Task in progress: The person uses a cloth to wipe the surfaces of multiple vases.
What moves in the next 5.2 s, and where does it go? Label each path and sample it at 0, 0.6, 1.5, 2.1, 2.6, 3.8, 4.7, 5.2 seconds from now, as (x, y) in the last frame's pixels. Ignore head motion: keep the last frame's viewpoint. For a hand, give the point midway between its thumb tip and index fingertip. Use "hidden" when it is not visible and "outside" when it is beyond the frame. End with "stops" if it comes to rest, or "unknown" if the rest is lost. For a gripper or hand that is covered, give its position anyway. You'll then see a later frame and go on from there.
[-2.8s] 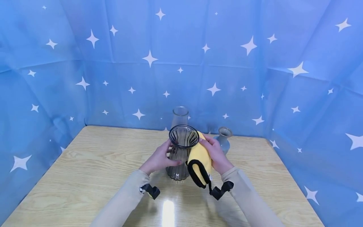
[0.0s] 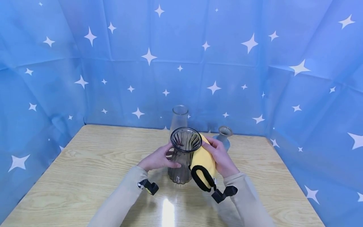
yellow cloth with black trim: (202, 163) (205, 172) (208, 184) (210, 183) (204, 170) (206, 175) (207, 183) (206, 170)
right hand: (203, 139) (202, 155) (205, 165) (206, 161) (202, 150) (201, 157) (199, 164) (202, 150)

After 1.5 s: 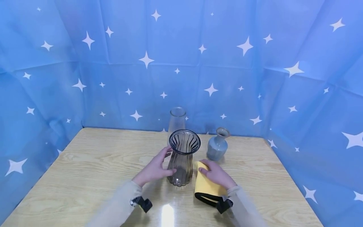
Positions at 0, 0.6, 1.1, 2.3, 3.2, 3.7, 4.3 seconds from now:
yellow cloth with black trim: (206, 185) (208, 184) (201, 171) (204, 177) (205, 184) (204, 171) (204, 163)
right hand: (203, 166) (204, 162) (200, 152) (198, 158) (197, 166) (200, 151) (205, 140)

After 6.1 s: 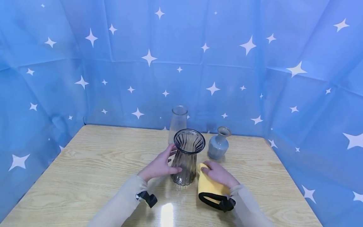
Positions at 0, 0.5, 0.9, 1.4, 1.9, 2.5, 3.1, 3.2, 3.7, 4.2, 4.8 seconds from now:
yellow cloth with black trim: (210, 187) (213, 182) (210, 182) (201, 171) (203, 160) (201, 171) (203, 180) (204, 181) (205, 177) (208, 167) (208, 163)
right hand: (206, 169) (212, 159) (206, 160) (200, 153) (207, 138) (198, 154) (196, 162) (196, 163) (197, 160) (200, 148) (211, 144)

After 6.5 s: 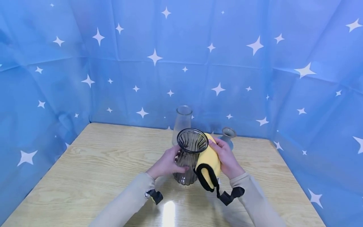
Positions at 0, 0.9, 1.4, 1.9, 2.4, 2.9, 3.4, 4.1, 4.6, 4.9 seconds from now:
dark gray ribbed glass vase: (188, 157) (188, 157) (189, 157) (188, 156) (188, 157) (188, 158) (189, 157) (189, 158) (183, 153) (174, 146)
yellow cloth with black trim: (208, 161) (208, 167) (207, 177) (208, 181) (208, 173) (207, 159) (208, 168) (209, 174) (209, 176) (213, 184)
left hand: (193, 158) (193, 158) (194, 158) (191, 157) (191, 157) (191, 155) (191, 155) (191, 155) (185, 152) (176, 147)
right hand: (210, 139) (205, 146) (201, 154) (200, 163) (202, 155) (207, 135) (204, 150) (200, 157) (202, 157) (205, 162)

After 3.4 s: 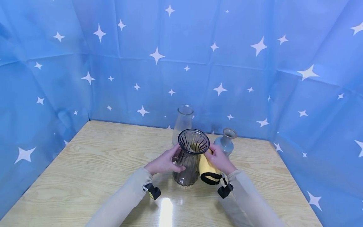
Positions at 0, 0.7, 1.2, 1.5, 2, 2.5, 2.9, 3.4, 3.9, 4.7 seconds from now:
dark gray ribbed glass vase: (189, 158) (189, 158) (184, 154) (175, 146) (158, 136) (148, 130) (135, 126) (126, 124) stops
yellow cloth with black trim: (208, 168) (209, 175) (209, 176) (213, 185) (220, 190) (225, 195) (225, 197) (226, 199) (225, 199) (212, 178)
left hand: (191, 155) (191, 156) (186, 152) (176, 147) (159, 138) (148, 132) (136, 128) (127, 127) (124, 126) (151, 138)
right hand: (205, 150) (201, 157) (202, 157) (206, 163) (213, 168) (218, 172) (219, 174) (219, 175) (219, 175) (208, 157)

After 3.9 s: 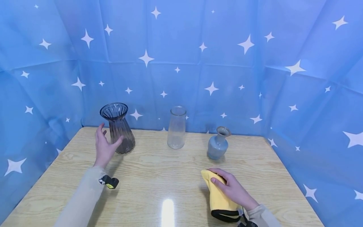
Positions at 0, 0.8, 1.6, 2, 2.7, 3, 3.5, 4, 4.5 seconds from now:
yellow cloth with black trim: (220, 198) (207, 177) (200, 170) (200, 171) (200, 176) (201, 175) (198, 173) (196, 162) (192, 163)
clear glass vase: (177, 128) (177, 128) (177, 128) (177, 128) (177, 129) (173, 131) (170, 140) (172, 150) (170, 153)
left hand: (117, 130) (145, 141) (168, 133) (176, 130) (179, 131) (177, 134) (175, 144) (180, 154) (182, 155)
right hand: (214, 174) (202, 156) (202, 148) (203, 148) (201, 153) (201, 151) (199, 148) (196, 139) (194, 141)

